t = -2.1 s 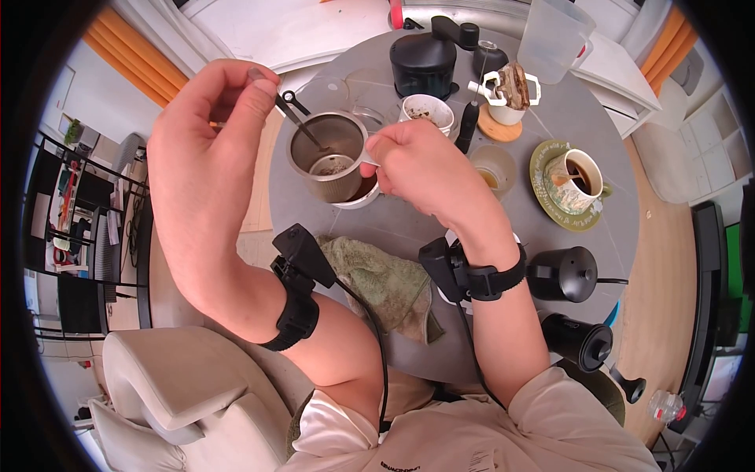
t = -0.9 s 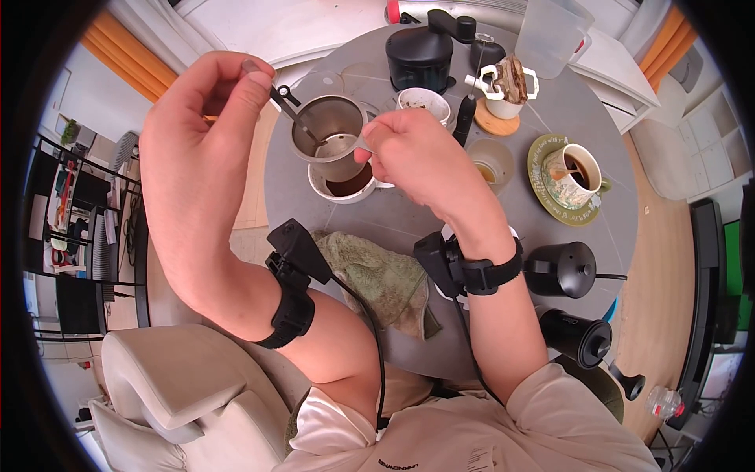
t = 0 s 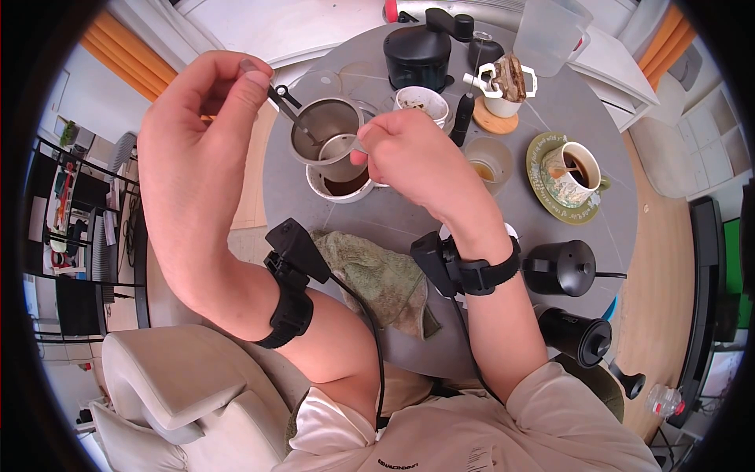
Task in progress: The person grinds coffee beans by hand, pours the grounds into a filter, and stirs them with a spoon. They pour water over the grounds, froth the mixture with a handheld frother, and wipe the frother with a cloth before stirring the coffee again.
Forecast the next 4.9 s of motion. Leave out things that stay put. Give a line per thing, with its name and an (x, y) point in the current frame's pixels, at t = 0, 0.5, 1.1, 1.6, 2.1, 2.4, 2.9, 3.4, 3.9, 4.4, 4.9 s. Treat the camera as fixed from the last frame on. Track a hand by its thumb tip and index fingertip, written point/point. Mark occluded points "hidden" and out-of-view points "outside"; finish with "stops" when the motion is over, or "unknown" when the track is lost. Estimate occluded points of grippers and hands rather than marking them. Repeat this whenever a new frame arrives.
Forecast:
metal mesh filter basket: (329, 138) (326, 139) (326, 143) (324, 145) (324, 144) (319, 145) (324, 145) (319, 143) (316, 151) (325, 141) (329, 132)
long thin metal spoon: (284, 107) (283, 107) (285, 108) (286, 109) (285, 108) (286, 108) (285, 107) (284, 106) (278, 100) (278, 100) (251, 95)
left hand: (260, 71)/(256, 77) (258, 73)/(256, 78) (260, 71)/(256, 77) (261, 71)/(257, 77) (260, 70)/(256, 77) (259, 71)/(256, 76) (258, 70)/(254, 77) (259, 70)/(254, 75) (249, 63)/(245, 70) (246, 64)/(242, 69) (197, 54)/(202, 58)
right hand: (363, 132)/(359, 158) (362, 132)/(358, 158) (360, 131)/(357, 157) (361, 137)/(358, 160) (359, 134)/(357, 159) (360, 133)/(357, 160) (359, 136)/(355, 159) (368, 133)/(366, 157) (374, 147)/(365, 155) (368, 131)/(369, 160) (371, 116)/(362, 159)

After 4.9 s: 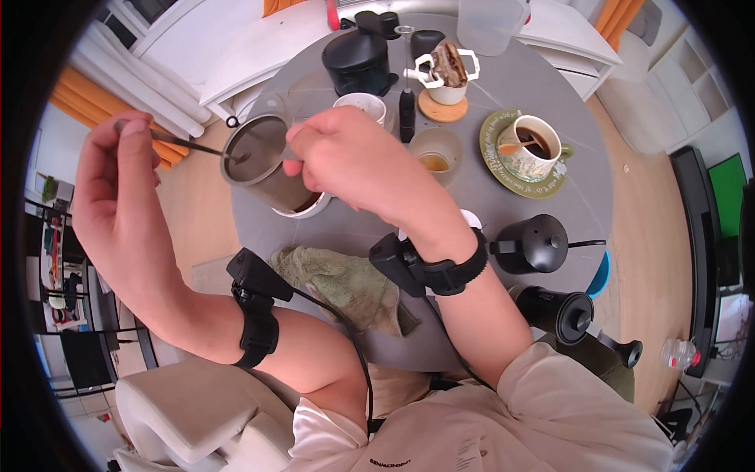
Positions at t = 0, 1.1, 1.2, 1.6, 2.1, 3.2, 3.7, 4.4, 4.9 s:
metal mesh filter basket: (264, 159) (341, 52) (360, 52) (386, 32) (415, 23) (460, 17) (450, 18) (460, 13) (461, 17)
long thin metal spoon: (186, 144) (238, 205) (261, 211) (278, 218) (291, 201) (289, 146) (278, 205) (278, 200) (283, 206)
left hand: (134, 122)/(141, 121) (196, 223)/(192, 217) (231, 226)/(227, 221) (251, 236)/(253, 229) (256, 229)/(260, 220) (252, 188)/(264, 172) (249, 223)/(253, 215) (244, 226)/(247, 217) (257, 240)/(266, 228)
right hand: (299, 136)/(299, 178) (413, 50)/(397, 118) (439, 50)/(420, 122) (468, 36)/(445, 126) (494, 40)/(474, 134) (525, 40)/(493, 103) stops

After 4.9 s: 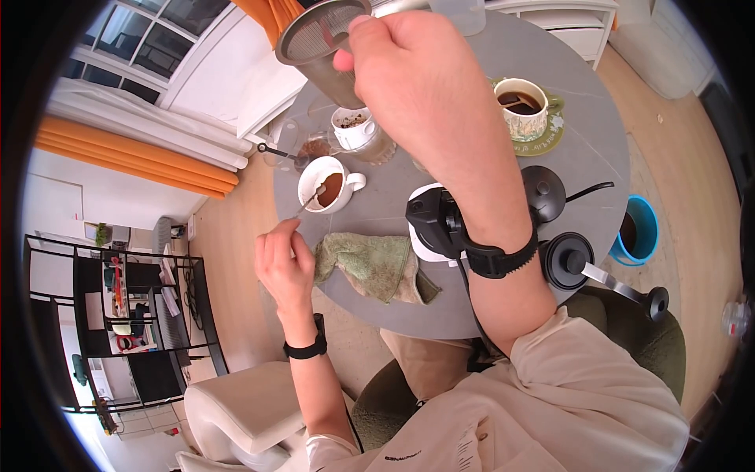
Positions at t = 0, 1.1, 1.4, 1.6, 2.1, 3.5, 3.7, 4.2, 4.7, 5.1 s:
long thin metal spoon: (307, 204) (299, 197) (297, 195) (310, 206) (314, 201) (314, 202) (307, 201) (277, 167) (282, 165) (308, 202)
left hand: (291, 233)/(295, 223) (293, 183)/(304, 167) (270, 216)/(275, 206) (283, 224)/(288, 215) (284, 227)/(287, 218) (283, 223)/(289, 216) (278, 225)/(283, 217) (257, 190)/(263, 183) (266, 197)/(272, 184) (277, 221)/(282, 213)
right hand: (372, 36)/(384, 90) (375, 33)/(382, 82) (374, 37)/(384, 89) (374, 34)/(386, 87) (369, 31)/(379, 89) (371, 35)/(381, 89) (372, 36)/(382, 90) (371, 38)/(380, 89) (371, 42)/(385, 89) (368, 24)/(369, 75)

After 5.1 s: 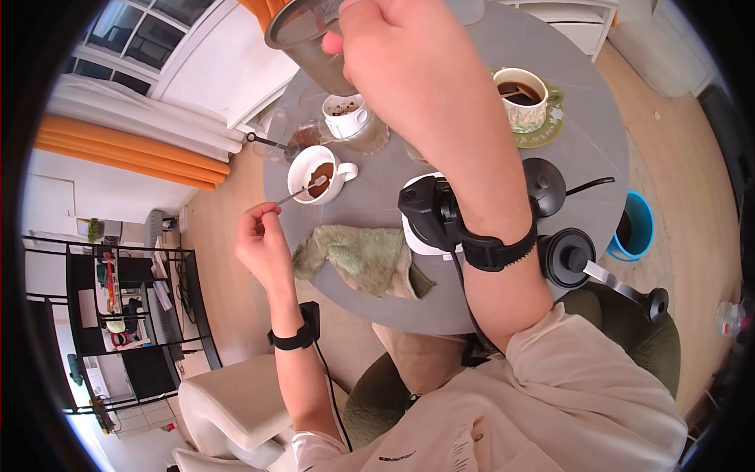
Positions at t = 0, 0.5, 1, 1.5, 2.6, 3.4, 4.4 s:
long thin metal spoon: (298, 192) (291, 184) (288, 123) (276, 172) (258, 147) (292, 189) hidden
left hand: (267, 213)/(272, 205) (260, 207)/(264, 200) (266, 146)/(272, 136) (243, 188)/(249, 182) (242, 167)/(247, 159) (259, 208)/(266, 201) (278, 160)/(287, 147)
right hand: (364, 2)/(364, 57) outside/(354, 56) (355, 32)/(367, 77) (361, 33)/(370, 71) (363, 11)/(368, 67) (360, 29)/(369, 71) (360, 25)/(367, 68)

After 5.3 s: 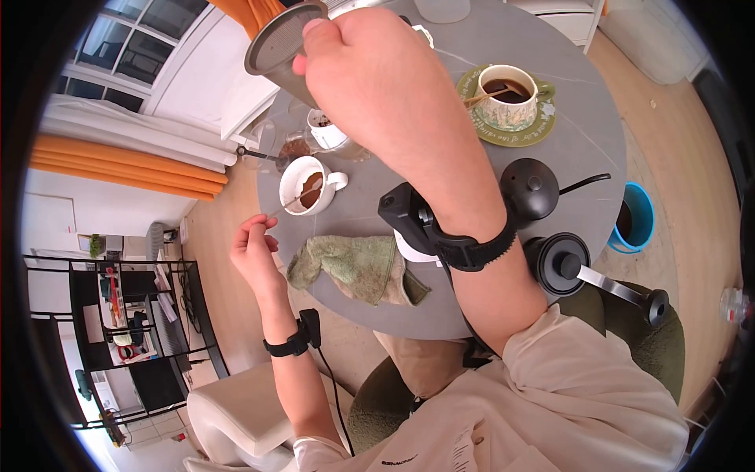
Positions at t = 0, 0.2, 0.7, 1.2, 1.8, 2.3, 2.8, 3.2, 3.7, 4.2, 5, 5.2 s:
long thin metal spoon: (293, 201) (286, 196) (280, 151) (281, 201) (286, 199) (283, 198) (280, 198) (293, 202) (253, 166) (259, 178) (279, 189) (257, 166)
left hand: (259, 222)/(263, 216) (252, 221)/(255, 214) (262, 177)/(271, 162) (253, 224)/(258, 215) (252, 225)/(256, 217) (261, 180)/(268, 166) (252, 221)/(257, 213) (262, 226)/(266, 219) (234, 192)/(236, 183) (234, 211)/(239, 200) (245, 218)/(249, 211) (232, 191)/(235, 183)

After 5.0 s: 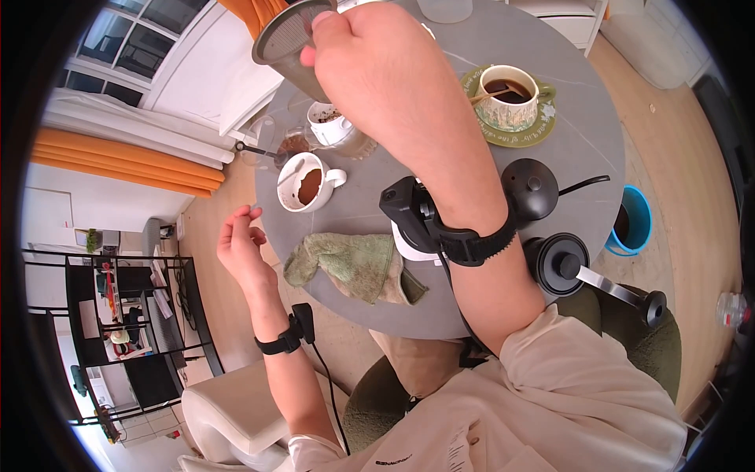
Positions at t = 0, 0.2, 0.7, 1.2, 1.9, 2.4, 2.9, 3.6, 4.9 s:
metal mesh filter basket: (291, 45) (290, 48) (289, 48) (289, 48) (288, 53) (267, 76) (245, 172) (280, 197) (441, 305)
long thin metal spoon: (277, 185) (256, 161) (252, 168) (291, 197) (273, 155) (238, 187) (204, 228) (257, 212) hidden
left hand: (242, 214)/(247, 208) (230, 187)/(233, 179) (236, 197)/(242, 184) (258, 219)/(263, 212) (248, 166)/(252, 155) (208, 221)/(213, 209) (187, 264)/(189, 252) (240, 230)/(242, 219) (360, 124)/(294, 101)
right hand: (333, 35)/(347, 77) (335, 34)/(346, 76) (333, 36)/(347, 78) (329, 33)/(343, 79) (327, 28)/(339, 73) (302, 70)/(319, 106) (257, 174)/(285, 184) (303, 216)/(315, 215) (457, 297)/(464, 279)

